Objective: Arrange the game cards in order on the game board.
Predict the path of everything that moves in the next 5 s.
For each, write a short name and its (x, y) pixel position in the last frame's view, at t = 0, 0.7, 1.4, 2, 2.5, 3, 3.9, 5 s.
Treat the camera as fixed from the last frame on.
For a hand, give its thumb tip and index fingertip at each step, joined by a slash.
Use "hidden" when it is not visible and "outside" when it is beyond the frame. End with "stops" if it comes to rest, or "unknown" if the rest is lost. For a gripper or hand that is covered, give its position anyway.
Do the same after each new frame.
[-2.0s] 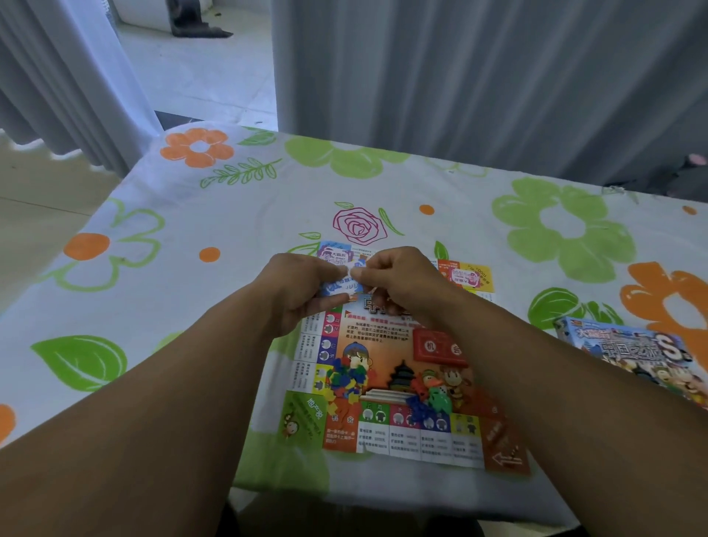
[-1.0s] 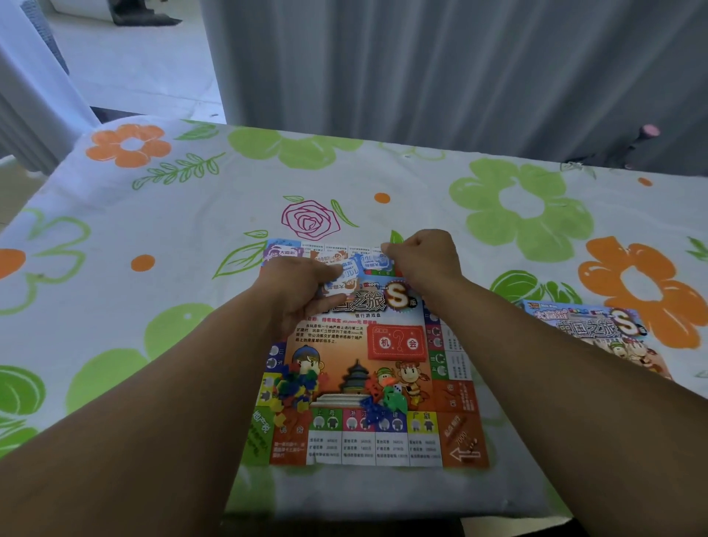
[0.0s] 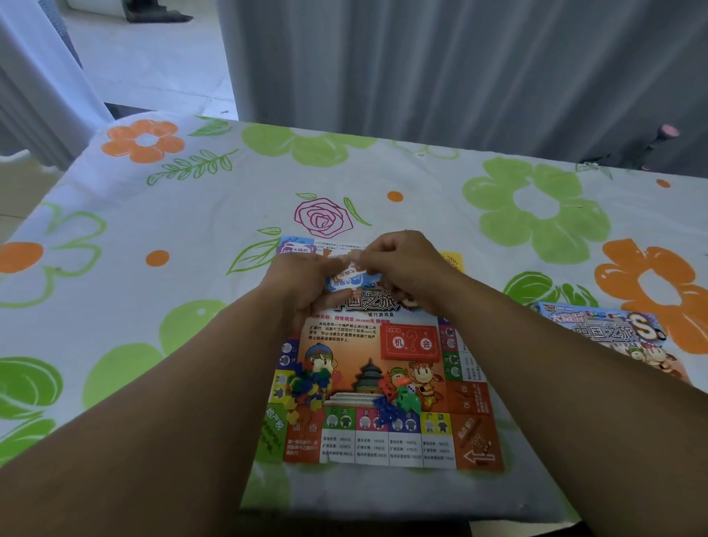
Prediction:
stack of small game cards: (347, 278) (317, 277) (337, 278) (343, 279) (309, 276) (288, 278) (337, 277) (313, 281)
green game card: hidden hidden hidden hidden (330, 269) (338, 285) hidden (336, 294)
left hand: (349, 262)/(344, 272) (319, 279)/(313, 279) (342, 276)/(338, 276) (340, 284)/(344, 276) (306, 280)/(314, 278) (282, 278)/(285, 280) (337, 275)/(338, 271) (316, 269)/(313, 275)
right hand: (352, 252)/(364, 268) (344, 247)/(361, 265) (393, 240)/(400, 257) (372, 250)/(386, 267) (337, 265)/(343, 275) (336, 288)/(353, 294) (373, 252)/(382, 266) (328, 248)/(336, 261)

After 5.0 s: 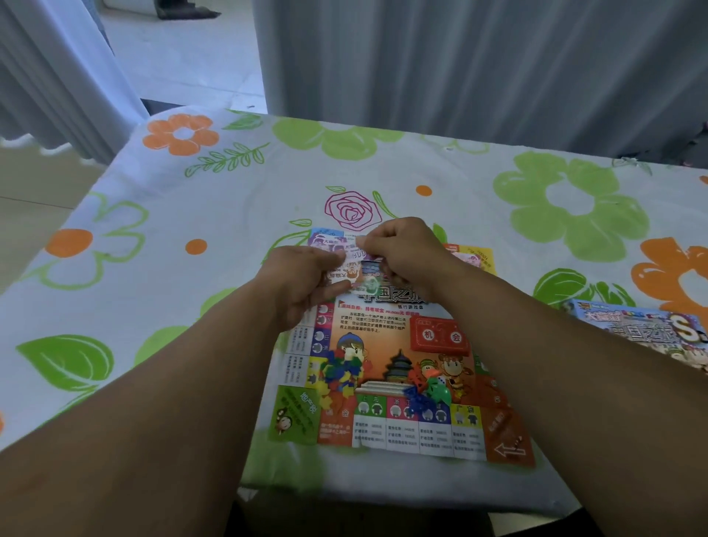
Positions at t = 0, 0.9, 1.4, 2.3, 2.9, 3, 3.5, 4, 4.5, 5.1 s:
stack of small game cards: (345, 271) (312, 267) (340, 264) (347, 265) (350, 266) (350, 264) (347, 262) (366, 264) (406, 263) (413, 266)
purple game card: (352, 246) (336, 243) (328, 241) stops
brown game card: hidden (321, 246) (371, 238) hidden hidden hidden hidden hidden hidden hidden
brown game card: hidden hidden hidden hidden (354, 245) (353, 243) (373, 246) hidden hidden hidden
pink game card: hidden hidden hidden hidden hidden hidden hidden (372, 242) (474, 255) hidden
left hand: (349, 260)/(345, 266) (310, 252)/(312, 262) (339, 261)/(336, 264) (348, 265)/(342, 264) (352, 253)/(347, 260) (351, 261)/(344, 263) (336, 269)/(335, 255) (364, 258)/(364, 260) (397, 270)/(399, 259) (413, 266)/(407, 266)
right hand: (361, 240)/(368, 253) (315, 242)/(333, 259) (383, 236)/(386, 244) (386, 239)/(389, 246) (360, 246)/(367, 251) (365, 237)/(371, 246) (380, 234)/(392, 249) (382, 235)/(390, 248) (485, 252)/(492, 264) (447, 243)/(463, 256)

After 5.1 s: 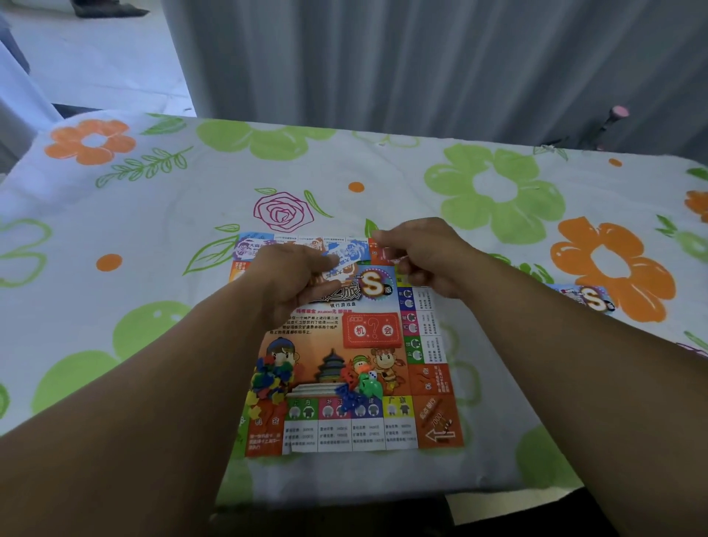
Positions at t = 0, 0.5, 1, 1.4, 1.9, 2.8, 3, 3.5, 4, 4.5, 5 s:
stack of small game cards: (340, 264) (317, 266) (312, 267) (292, 270) (275, 270) (288, 270) (285, 270) (288, 267) (286, 264) (245, 255) (243, 258)
red game card: hidden hidden hidden hidden hidden (338, 276) (335, 283) (349, 288) stops
brown game card: hidden hidden hidden hidden hidden hidden hidden hidden (294, 253) (307, 238) (303, 248)
left hand: (338, 263)/(335, 264) (312, 272)/(312, 265) (311, 264)/(310, 266) (287, 269)/(288, 270) (272, 269)/(273, 270) (282, 272)/(284, 269) (281, 270)/(283, 270) (282, 268)/(282, 268) (289, 260)/(289, 263) (240, 255)/(239, 257) (241, 255)/(238, 260)
right hand: (372, 238)/(389, 249) (366, 235)/(374, 245) (331, 226)/(346, 244) (325, 230)/(331, 242) (315, 241)/(335, 249) (351, 274)/(362, 285) (345, 280)/(357, 293) (363, 284)/(376, 281) (297, 248)/(312, 260) (315, 230)/(325, 244) (312, 236)/(328, 245)

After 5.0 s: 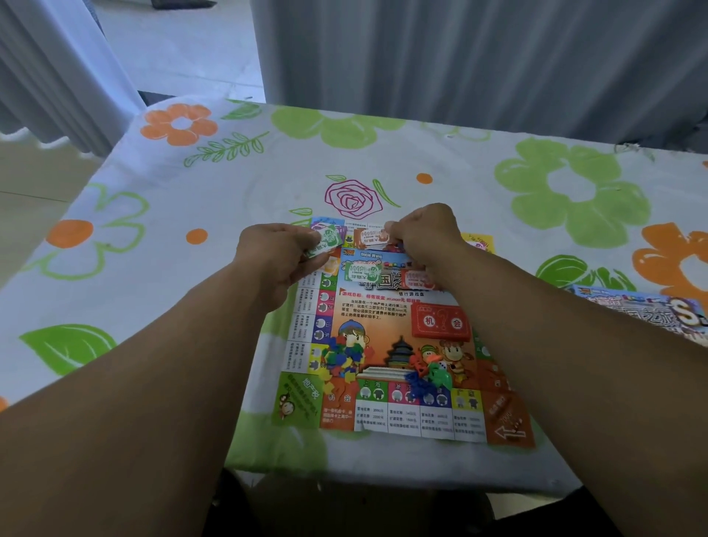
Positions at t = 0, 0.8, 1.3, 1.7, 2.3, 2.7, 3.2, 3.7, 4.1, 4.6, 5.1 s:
stack of small game cards: (322, 240) (334, 251) (329, 250) (349, 251) (345, 251) (347, 251) (372, 248) (378, 245) (367, 245) (379, 246) (388, 249)
green game card: hidden (371, 242) (364, 269) (370, 276) stops
blue game card: hidden hidden hidden hidden hidden (351, 238) (416, 232) (419, 242) stops
red game card: hidden hidden hidden hidden hidden hidden hidden hidden (400, 240) (419, 278) (419, 278)
left hand: (321, 237)/(317, 242) (339, 251)/(337, 247) (332, 248)/(330, 248) (357, 248)/(351, 249) (344, 256)/(339, 255) (348, 249)/(341, 250) (372, 245)/(369, 247) (377, 247)/(371, 249) (370, 250)/(367, 246) (377, 251)/(372, 244) (392, 251)/(389, 251)
right hand: (384, 224)/(397, 235) (384, 242)/(389, 250) (374, 272)/(384, 276) (359, 234)/(373, 251) (389, 216)/(395, 233) (392, 211)/(399, 229) (427, 224)/(433, 238) (409, 216)/(425, 235) (413, 233)/(422, 243) (435, 266)/(452, 272) (411, 237)/(421, 247)

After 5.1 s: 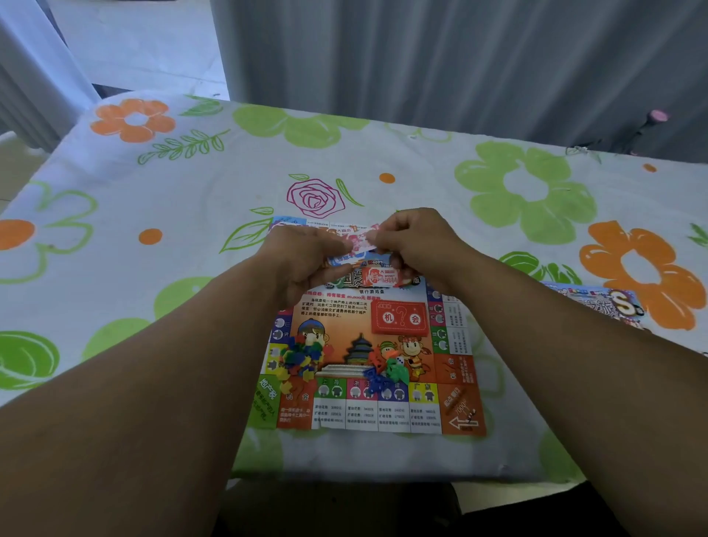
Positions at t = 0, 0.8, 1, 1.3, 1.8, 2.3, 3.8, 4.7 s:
stack of small game cards: (346, 247) (344, 252) (357, 252) (362, 250) (339, 254) (343, 252) (308, 256) (281, 253)
pink game card: (358, 238) (421, 238) (425, 244) hidden hidden hidden (428, 244) (428, 244)
left hand: (350, 249)/(348, 249) (335, 256)/(340, 247) (350, 256)/(354, 247) (358, 252)/(357, 250) (341, 255)/(341, 251) (340, 254)/(338, 253) (305, 257)/(305, 255) (273, 254)/(273, 255)
right hand: (369, 235)/(379, 245) (433, 235)/(440, 240) (435, 236)/(448, 246) (400, 226)/(412, 243) (393, 221)/(403, 236) (381, 225)/(397, 239) (354, 214)/(357, 225) (314, 226)/(322, 232)

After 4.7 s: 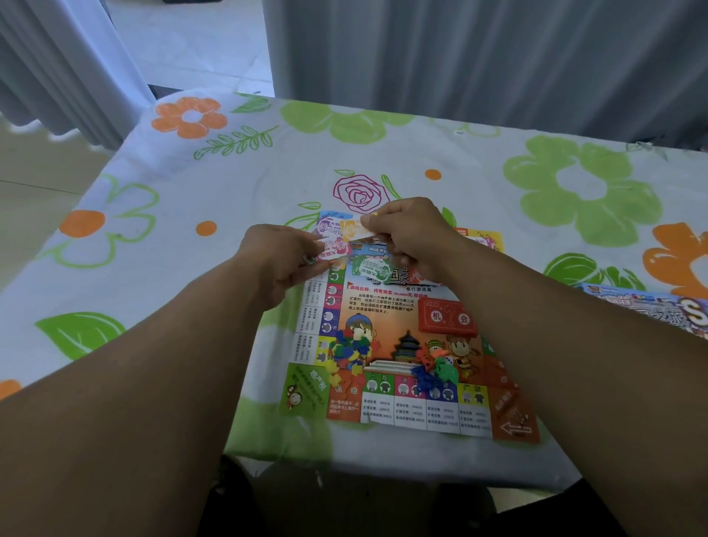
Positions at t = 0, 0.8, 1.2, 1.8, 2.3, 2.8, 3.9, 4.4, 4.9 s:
stack of small game cards: (331, 247) (327, 244) (376, 240) (421, 247) (413, 247) (342, 241) (360, 245) stops
pink game card: hidden (331, 238) (413, 228) (481, 242) hidden hidden hidden (485, 241) (485, 241)
green game card: hidden hidden hidden hidden (425, 238) (385, 246) (377, 268) stops
left hand: (324, 248)/(323, 249) (320, 240)/(318, 245) (375, 240)/(372, 238) (412, 253)/(415, 248) (420, 242)/(416, 244) (344, 237)/(338, 229) (359, 247)/(358, 244) (361, 246)/(354, 247) (368, 242)/(359, 245)
right hand: (364, 221)/(370, 227) (338, 225)/(352, 243) (425, 220)/(433, 237) (489, 235)/(496, 248) (430, 229)/(444, 242) (401, 245)/(405, 255) (382, 224)/(395, 240) (392, 216)/(405, 238) (380, 218)/(387, 232)

